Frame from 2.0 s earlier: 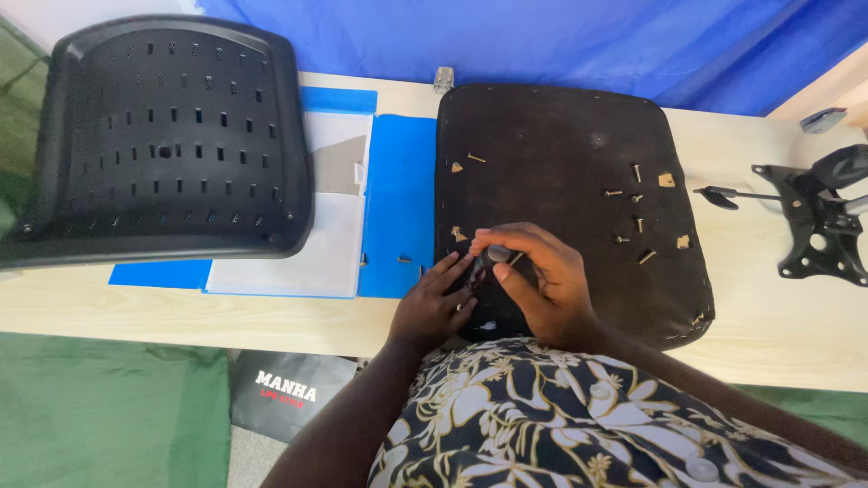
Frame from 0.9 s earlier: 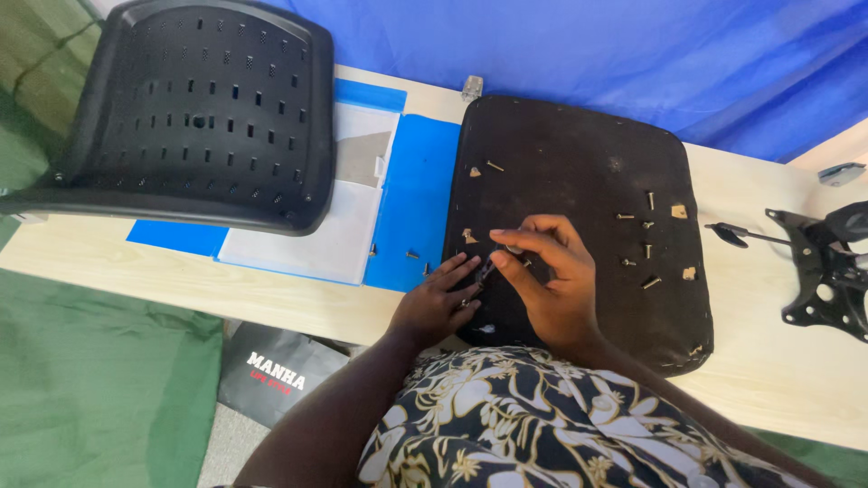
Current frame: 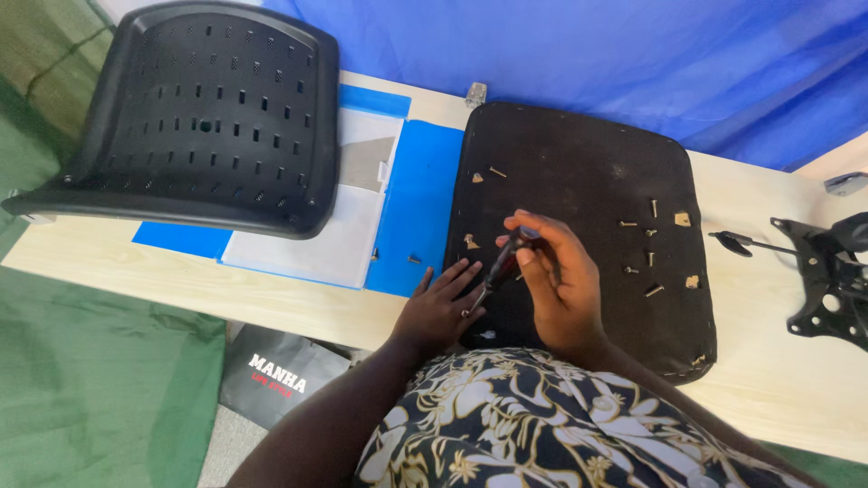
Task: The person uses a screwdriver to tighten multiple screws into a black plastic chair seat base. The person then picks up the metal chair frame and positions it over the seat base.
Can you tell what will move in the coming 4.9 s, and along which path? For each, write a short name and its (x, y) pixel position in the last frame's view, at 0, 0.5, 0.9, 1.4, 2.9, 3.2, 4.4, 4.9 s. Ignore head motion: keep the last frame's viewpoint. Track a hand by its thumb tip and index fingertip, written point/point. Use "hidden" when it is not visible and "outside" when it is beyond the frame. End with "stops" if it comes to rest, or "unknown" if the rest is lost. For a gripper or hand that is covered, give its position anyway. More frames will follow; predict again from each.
dark-handled screwdriver: (500, 267) (559, 244) (554, 245) (522, 222) (506, 212) (501, 214) stops
long metal screw: (465, 313) (480, 291) (493, 273) stops
left hand: (480, 315)/(483, 286) (509, 293)/(498, 257) (505, 282)/(464, 231) (501, 284)/(467, 236) (499, 280)/(468, 237) (498, 280)/(468, 237) (497, 286)/(469, 242) (498, 288)/(469, 244)
right hand: (523, 254)/(520, 219) (590, 217)/(599, 193) (581, 225)/(607, 190) (537, 207)/(546, 186) (513, 201)/(524, 177) (507, 202)/(515, 180) (527, 189)/(521, 197) (498, 175)/(493, 197)

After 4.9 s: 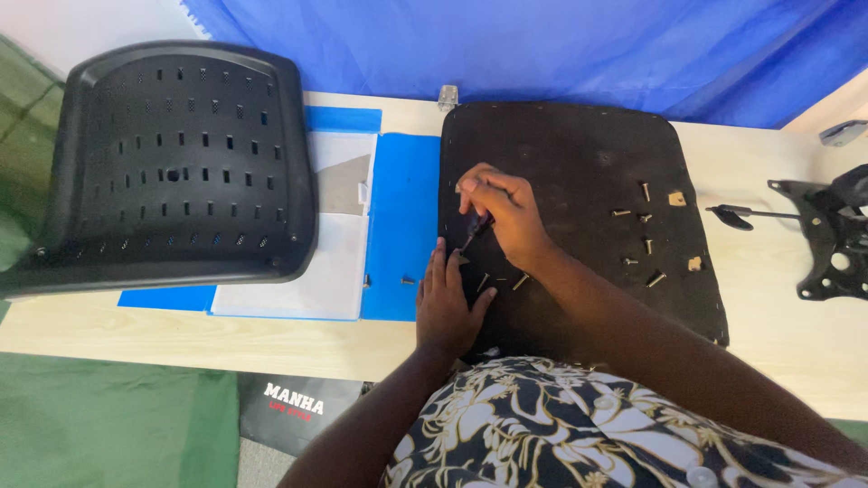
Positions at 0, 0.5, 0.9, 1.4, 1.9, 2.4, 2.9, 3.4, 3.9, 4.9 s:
right hand: (471, 183)/(469, 205) (473, 176)/(484, 205) (474, 173)/(485, 200) (470, 166)/(476, 191) (470, 215)/(487, 213) (484, 214)/(485, 201) (481, 220)/(470, 205) (485, 221)/(464, 209) (470, 219)/(468, 188) (481, 224)/(467, 214)

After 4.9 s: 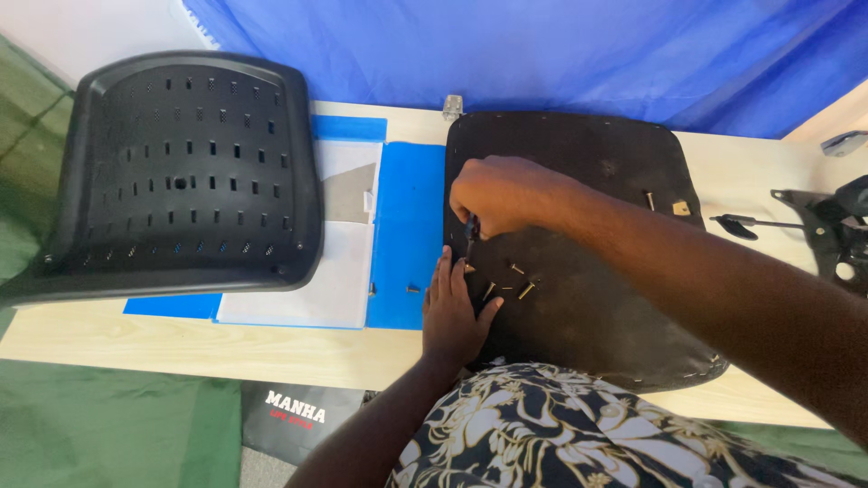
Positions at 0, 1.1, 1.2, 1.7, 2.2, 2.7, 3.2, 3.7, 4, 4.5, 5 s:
dark-handled screwdriver: (472, 229) (478, 231) (477, 232) (475, 232) (480, 227) (479, 221) (473, 229) (475, 213) (482, 210) (485, 217) (484, 220)
right hand: (489, 231)/(476, 221) (480, 232)/(488, 210) (481, 238)/(483, 213) (484, 242)/(480, 220) (483, 210)/(508, 216) (484, 235)/(480, 214) (475, 239)/(475, 225) (462, 200)/(464, 172) (482, 183)/(485, 151) (489, 192)/(492, 169) (487, 200)/(483, 179)

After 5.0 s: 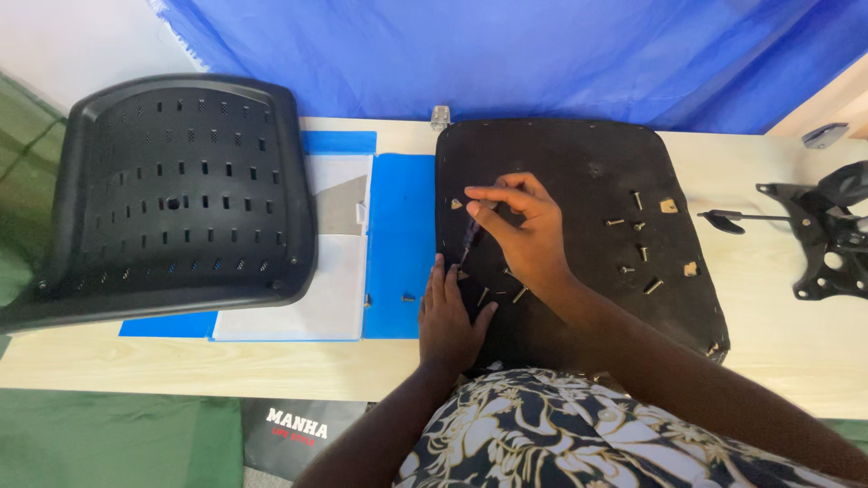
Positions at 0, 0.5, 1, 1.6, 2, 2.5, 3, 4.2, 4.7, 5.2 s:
right hand: (475, 210)/(470, 189) (473, 206)/(470, 186) (475, 205)/(472, 183) (487, 200)/(478, 177) (477, 205)/(472, 182) (477, 203)/(473, 180) (475, 204)/(471, 181) (488, 193)/(471, 177) (480, 196)/(471, 172) (480, 198)/(470, 175)

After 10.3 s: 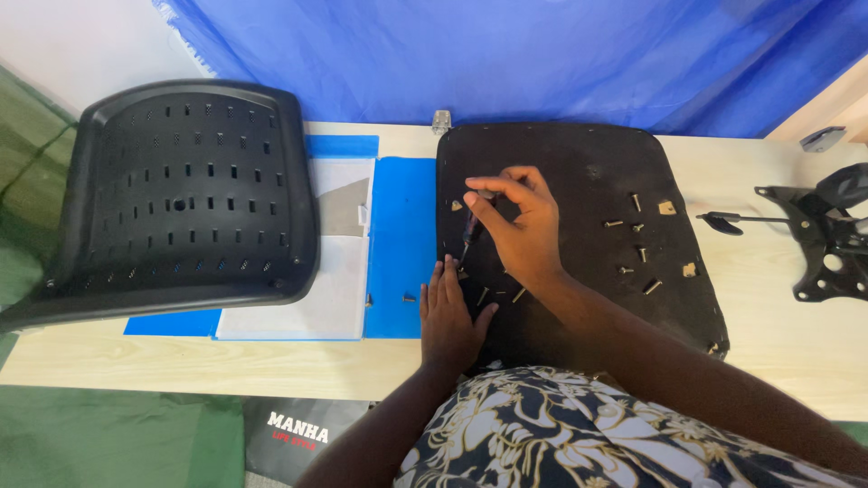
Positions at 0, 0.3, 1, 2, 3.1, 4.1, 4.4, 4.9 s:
left hand: (494, 306)/(447, 260) (483, 289)/(442, 249) (465, 276)/(442, 242) stops
right hand: (471, 201)/(471, 183) (497, 189)/(484, 173) (491, 194)/(482, 172) (477, 202)/(476, 181) (478, 202)/(477, 178) (474, 204)/(473, 185) (490, 196)/(485, 166) (475, 205)/(475, 176)

